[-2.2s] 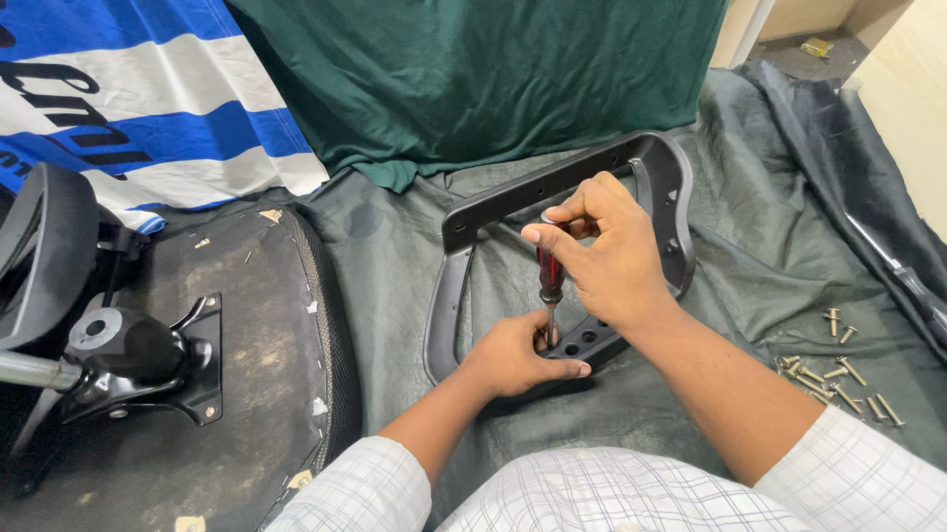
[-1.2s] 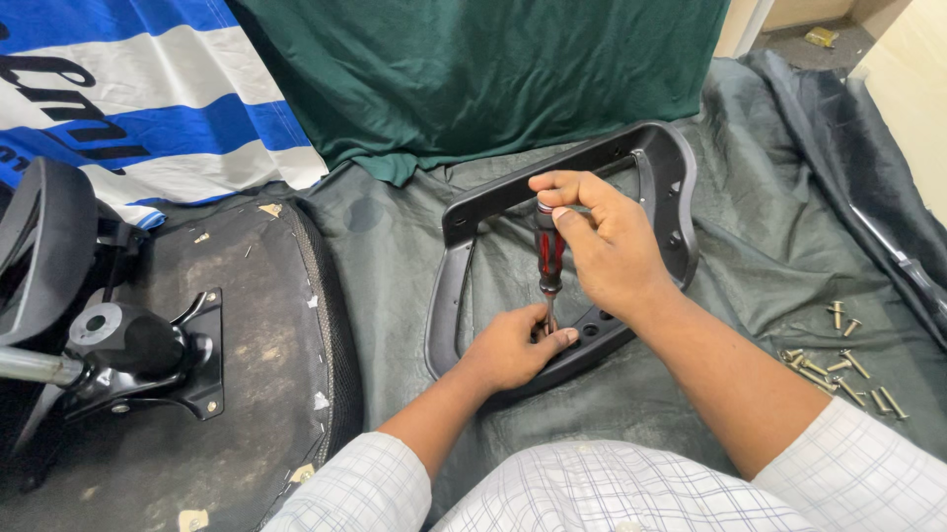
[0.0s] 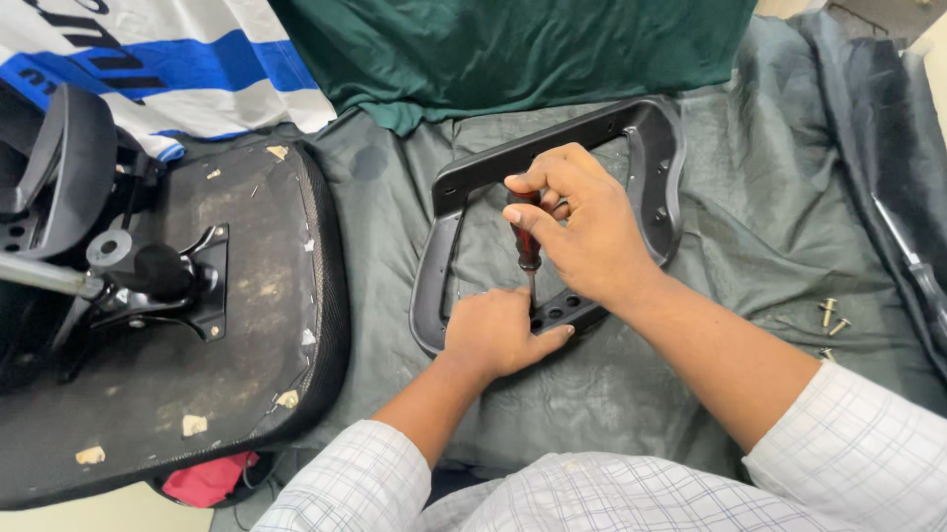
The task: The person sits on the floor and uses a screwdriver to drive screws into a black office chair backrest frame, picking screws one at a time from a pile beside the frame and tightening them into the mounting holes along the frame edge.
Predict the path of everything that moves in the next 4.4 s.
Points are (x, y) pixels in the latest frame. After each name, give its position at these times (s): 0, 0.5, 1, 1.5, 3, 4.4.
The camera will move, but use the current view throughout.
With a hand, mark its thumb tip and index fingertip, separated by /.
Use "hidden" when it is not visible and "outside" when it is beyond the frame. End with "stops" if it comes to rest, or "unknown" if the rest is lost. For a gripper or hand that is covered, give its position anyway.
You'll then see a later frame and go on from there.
red and black screwdriver: (528, 247) (520, 245) (519, 241) (527, 228) stops
black plastic chair frame with holes: (547, 231) (525, 245) (529, 232) (538, 224) (553, 218) (546, 218)
left hand: (567, 335)/(521, 318) (536, 364)/(513, 327) (539, 342)/(511, 311) (536, 347)/(513, 310) (516, 304)/(512, 299) (536, 333)/(506, 300)
right hand: (517, 215)/(519, 192) (546, 198)/(531, 171) (523, 202)/(546, 182) (541, 176)/(547, 162) (539, 176)/(538, 153) (523, 168)/(548, 159)

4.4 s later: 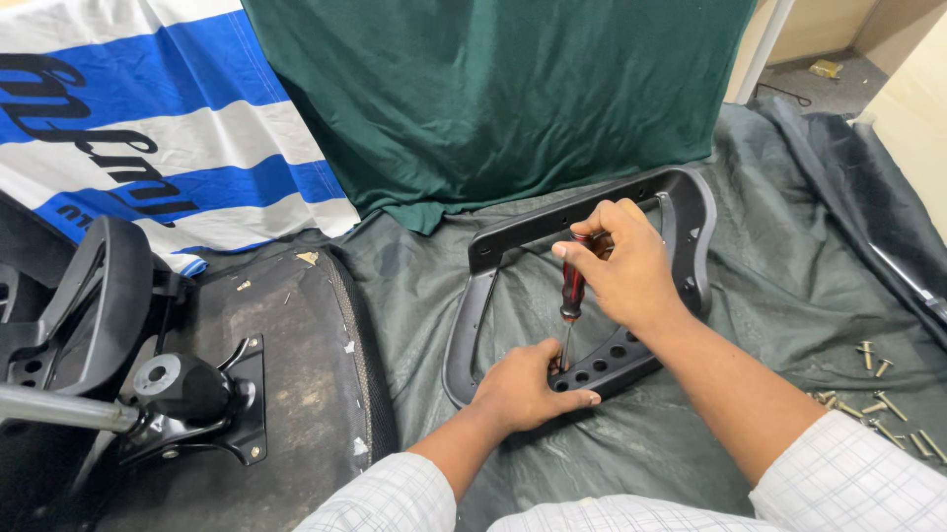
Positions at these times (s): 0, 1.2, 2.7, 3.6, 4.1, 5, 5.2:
right hand: (563, 250)/(584, 239) (568, 241)/(564, 228) (581, 247)/(575, 237) (566, 251)/(575, 238) (570, 251)/(555, 230) (572, 253)/(583, 237) (567, 259)/(584, 243)

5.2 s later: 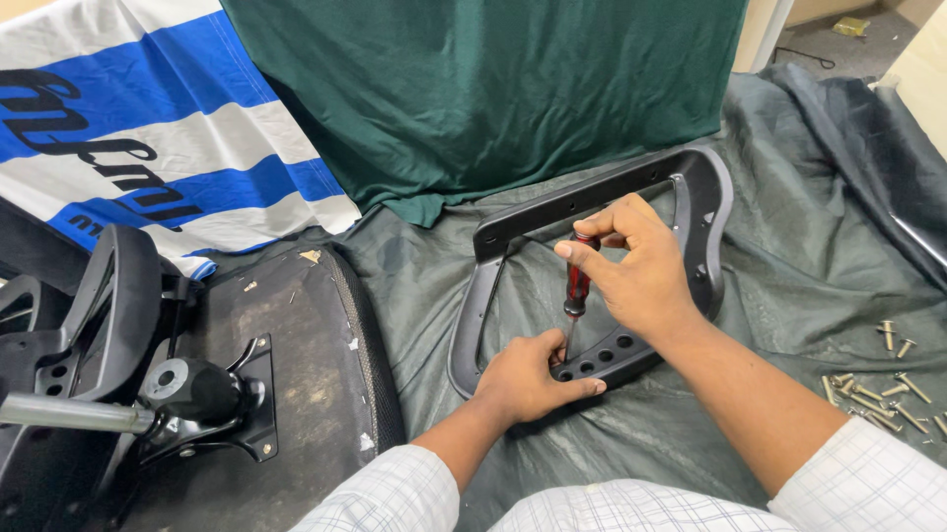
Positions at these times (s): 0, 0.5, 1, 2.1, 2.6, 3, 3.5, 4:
red and black screwdriver: (576, 293) (567, 293) (568, 292) (558, 301) (556, 294) (560, 291) stops
left hand: (600, 392)/(550, 368) (580, 361)/(557, 362) (576, 358)/(559, 359) (595, 375)/(555, 371) (607, 397)/(555, 377) (607, 392)/(560, 382) (608, 393)/(557, 381) (579, 402)/(557, 375)
right hand: (563, 247)/(580, 229) (561, 254)/(568, 236) (581, 247)/(568, 221) (545, 260)/(557, 246) (558, 247)/(549, 229) (566, 241)/(551, 225) (572, 236)/(565, 228) (556, 249)/(569, 229)

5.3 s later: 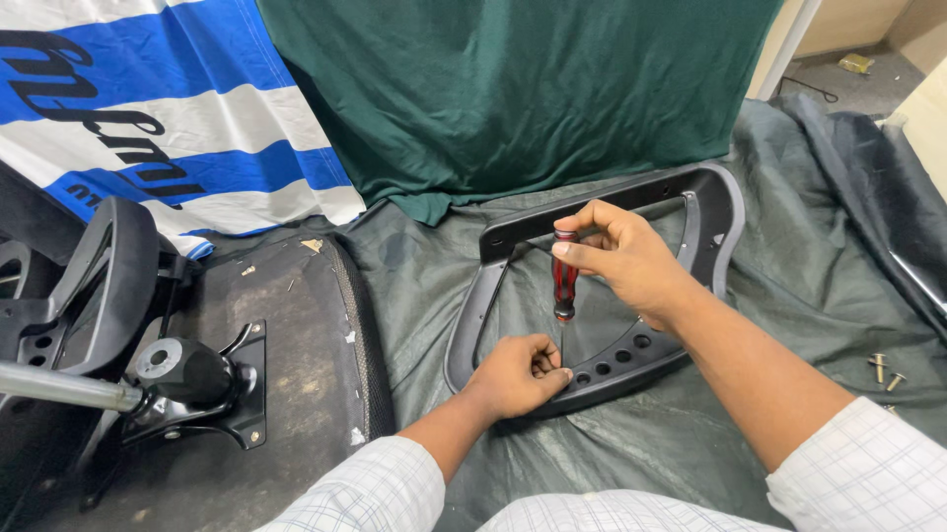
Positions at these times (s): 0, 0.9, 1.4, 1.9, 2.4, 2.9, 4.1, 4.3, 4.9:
red and black screwdriver: (564, 296) (702, 349) outside outside outside hidden (720, 442) (686, 422) (693, 408)
black plastic chair frame with holes: (592, 284) (591, 292) (605, 299) (604, 285) (604, 285) (604, 285) (585, 296) (580, 291) (585, 280)
left hand: (567, 376)/(553, 370) (580, 375)/(562, 364) (609, 362)/(592, 328) (794, 423)/(801, 399) (822, 443)/(844, 420) (818, 457)/(850, 428) (554, 367)/(518, 378) (554, 364)/(516, 379) (581, 357)/(542, 384)
right hand: (562, 251)/(559, 236) (718, 260)/(712, 252) (788, 398)/(791, 423) (881, 455)/(870, 456) (901, 477)/(897, 469) (865, 459)/(865, 453) (655, 365)/(658, 370) (618, 347)/(626, 360) (627, 330)/(634, 344)

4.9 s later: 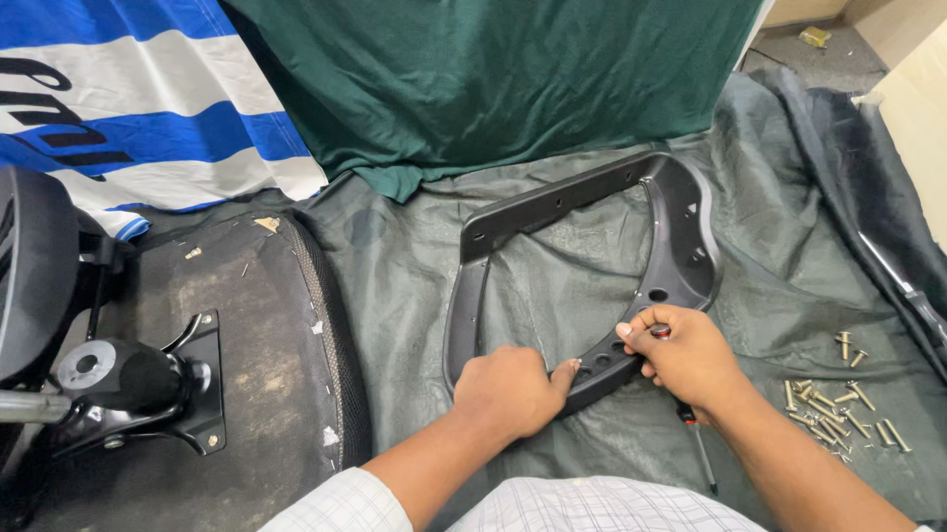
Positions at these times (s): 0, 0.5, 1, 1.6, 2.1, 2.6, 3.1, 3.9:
red and black screwdriver: (687, 412) (698, 432) (687, 441) (701, 438) (687, 436) (677, 436) (661, 428) hidden
black plastic chair frame with holes: (580, 281) (602, 286) (599, 298) (602, 294) (586, 284) (588, 286) (589, 286) (583, 277)
small silver screw: hidden hidden hidden hidden hidden hidden (565, 373) (553, 397)
left hand: (574, 365)/(531, 390) (588, 387)/(562, 396) (502, 335)/(471, 342) (520, 300)/(516, 309) (518, 331)/(513, 330) (523, 353)/(483, 331) (546, 401)/(551, 399) (540, 399)/(543, 393)
right hand: (619, 330)/(626, 344) (633, 343)/(642, 358) (636, 350)/(643, 360) (663, 340)/(660, 345) (624, 351)/(634, 355) (606, 361)/(614, 361) (572, 377)/(583, 375) (561, 396)/(555, 396)

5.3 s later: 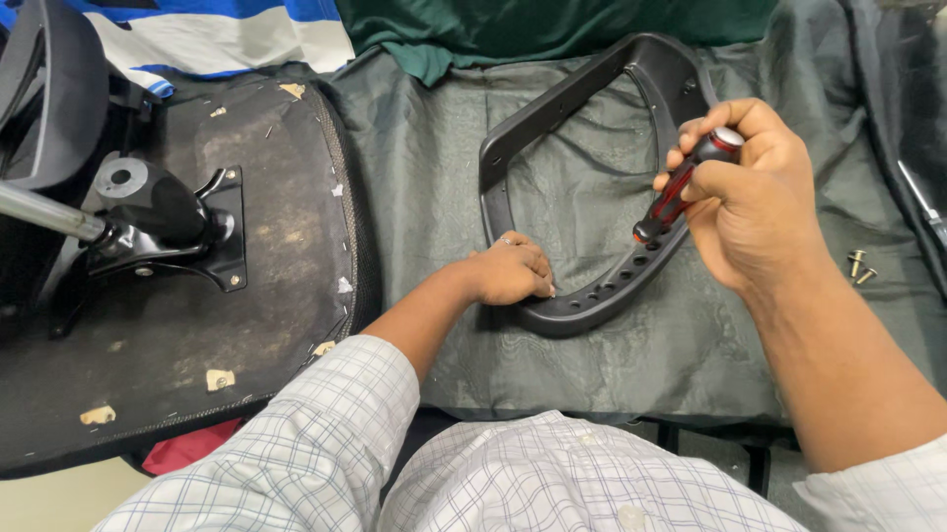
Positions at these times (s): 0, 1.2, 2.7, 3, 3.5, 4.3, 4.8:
red and black screwdriver: (664, 211) (664, 248) (664, 346) (656, 338) (679, 345) (681, 346) (700, 309)
black plastic chair frame with holes: (589, 186) (603, 188) (609, 202) (614, 190) (604, 202) (596, 216) (602, 212)
left hand: (548, 299)/(546, 296) (549, 298)/(553, 297) (560, 290)/(552, 294) (568, 293)/(566, 292) (586, 322)/(581, 318) (589, 335)/(586, 337) (590, 331)/(589, 334)
right hand: (690, 187)/(707, 128) (681, 241)/(714, 193) (640, 269)/(651, 282) (647, 268)/(660, 274) (659, 279)/(679, 274) (669, 280)/(685, 281) (741, 252)/(759, 216)

